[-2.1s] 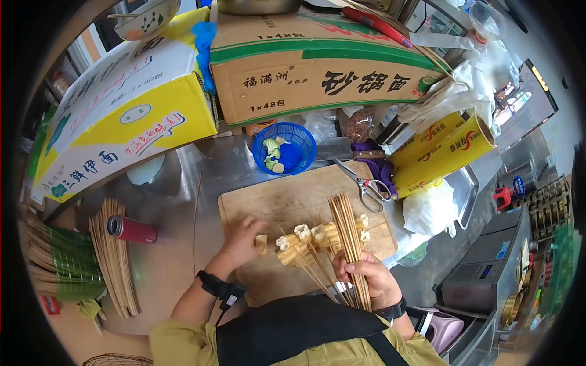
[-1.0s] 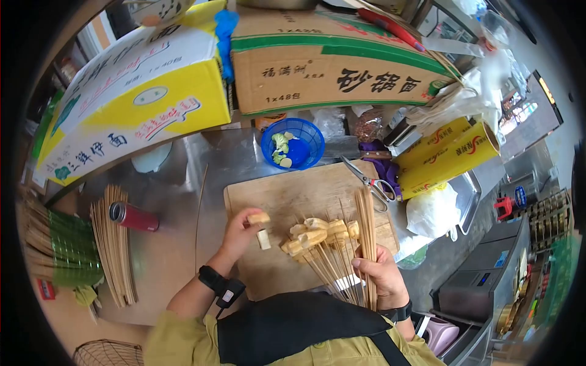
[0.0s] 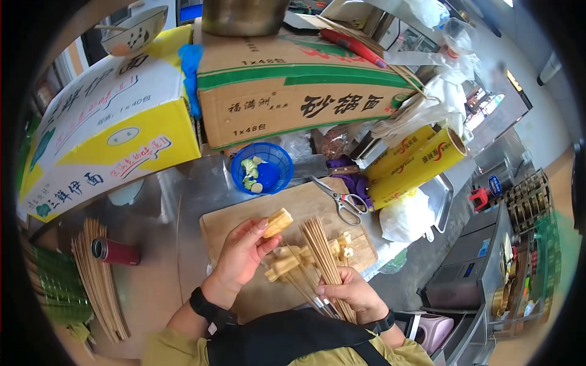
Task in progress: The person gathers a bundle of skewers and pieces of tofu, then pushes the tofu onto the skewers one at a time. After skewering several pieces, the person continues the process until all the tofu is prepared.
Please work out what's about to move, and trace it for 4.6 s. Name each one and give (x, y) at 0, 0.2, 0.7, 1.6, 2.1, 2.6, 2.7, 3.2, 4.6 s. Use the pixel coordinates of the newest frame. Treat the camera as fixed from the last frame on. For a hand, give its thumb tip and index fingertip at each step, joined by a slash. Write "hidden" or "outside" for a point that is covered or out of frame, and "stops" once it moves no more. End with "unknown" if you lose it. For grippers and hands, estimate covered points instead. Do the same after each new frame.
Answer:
bundle of bare bamboo skewers: (327, 265) (329, 267) (334, 265) (342, 264) (340, 263) (336, 264) (336, 265) (335, 266) (331, 272)
golden fried tofu piece: (277, 222) (283, 224) (298, 239) (243, 244) (246, 245) (248, 267) (248, 268) (252, 268) (281, 229)
left hand: (261, 223)/(269, 219) (270, 227)/(276, 214) (299, 251)/(301, 232) (240, 272)/(245, 264) (245, 254)/(251, 241) (245, 271)/(250, 262) (245, 272)/(251, 262) (245, 272)/(251, 265) (268, 226)/(274, 214)
right hand: (319, 291)/(322, 287) (320, 292)/(323, 288) (324, 286)/(326, 282) (340, 279)/(335, 273) (339, 278)/(334, 272) (334, 279)/(332, 274) (334, 280)/(332, 274) (333, 281)/(331, 275) (322, 295)/(324, 286)

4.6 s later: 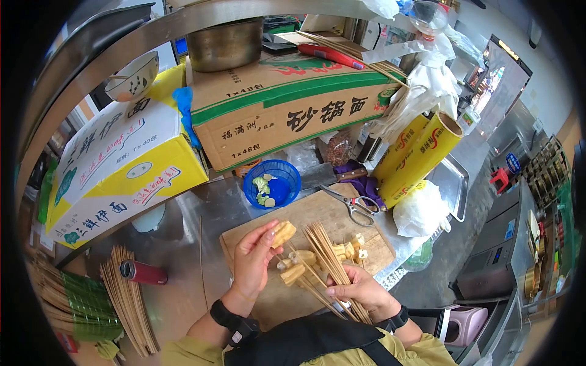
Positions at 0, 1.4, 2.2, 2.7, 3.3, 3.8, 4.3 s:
bundle of bare bamboo skewers: (335, 270) (365, 271) (435, 218) (378, 265) (365, 250) (353, 254) (341, 258)
bunch of tofu-loaded skewers: (313, 271) (337, 272) (430, 234) (362, 260) (353, 261) (340, 259) (340, 259)
golden fried tofu piece: (283, 234) (342, 248) hidden hidden hidden hidden hidden
golden fried tofu piece: (262, 274) (262, 274) (262, 274) hidden hidden (283, 279) (286, 220)
left hand: (270, 232)/(276, 221) (331, 310)/(339, 307) (412, 270)/(406, 226) (334, 295)/(345, 268) (291, 299)/(295, 288) (285, 285)/(283, 275) (281, 222)/(286, 209)
right hand: (327, 292)/(330, 285) (363, 286)/(359, 279) (424, 251)/(425, 230) (372, 268)/(369, 260) (362, 265)/(360, 255) (352, 267)/(349, 258) (339, 273)/(335, 260)

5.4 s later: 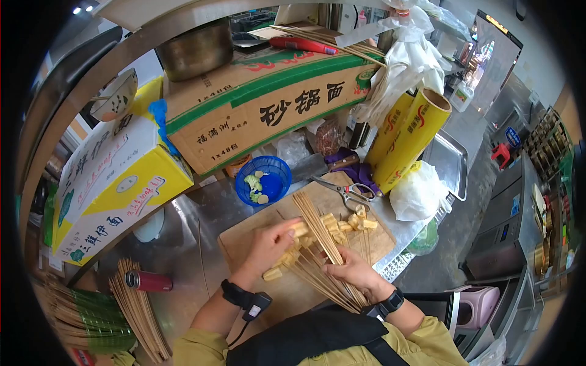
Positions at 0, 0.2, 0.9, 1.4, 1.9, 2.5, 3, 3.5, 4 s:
bundle of bare bamboo skewers: (328, 245) (331, 244) (319, 247) (321, 251) (321, 249) (333, 243) (355, 237) (369, 243) (389, 224)
bunch of tofu-loaded skewers: (309, 254) (309, 254) (309, 254) (309, 254) (309, 254) (309, 254) (309, 254) (339, 246) (371, 215)
golden fried tofu piece: (272, 274) (272, 274) (242, 235) (257, 209) (262, 218) (303, 230) (331, 214) (353, 212) hidden
left hand: (290, 231)/(294, 217) (272, 240)/(267, 225) (241, 233)/(240, 225) (264, 219)/(256, 201) (264, 227)/(262, 208) (303, 241)/(301, 219) (316, 232)/(313, 219) (325, 292)/(333, 291) (363, 271)/(376, 257)
right hand: (323, 270)/(321, 256) (328, 264)/(326, 251) (321, 272)/(316, 260) (317, 277)/(317, 264) (318, 276)/(319, 265) (330, 268)/(328, 257) (348, 254)/(351, 248) (361, 252)/(364, 242) (375, 239)/(374, 223)

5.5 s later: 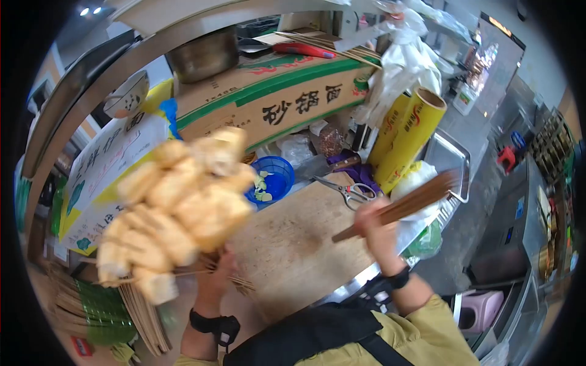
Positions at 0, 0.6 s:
bundle of bare bamboo skewers: (394, 210) (263, 230)
bunch of tofu-loaded skewers: (179, 220) (96, 271)
left hand: (230, 255)/(225, 242) (151, 280)/(139, 267)
right hand: (365, 214)/(365, 217) (287, 245)/(292, 235)

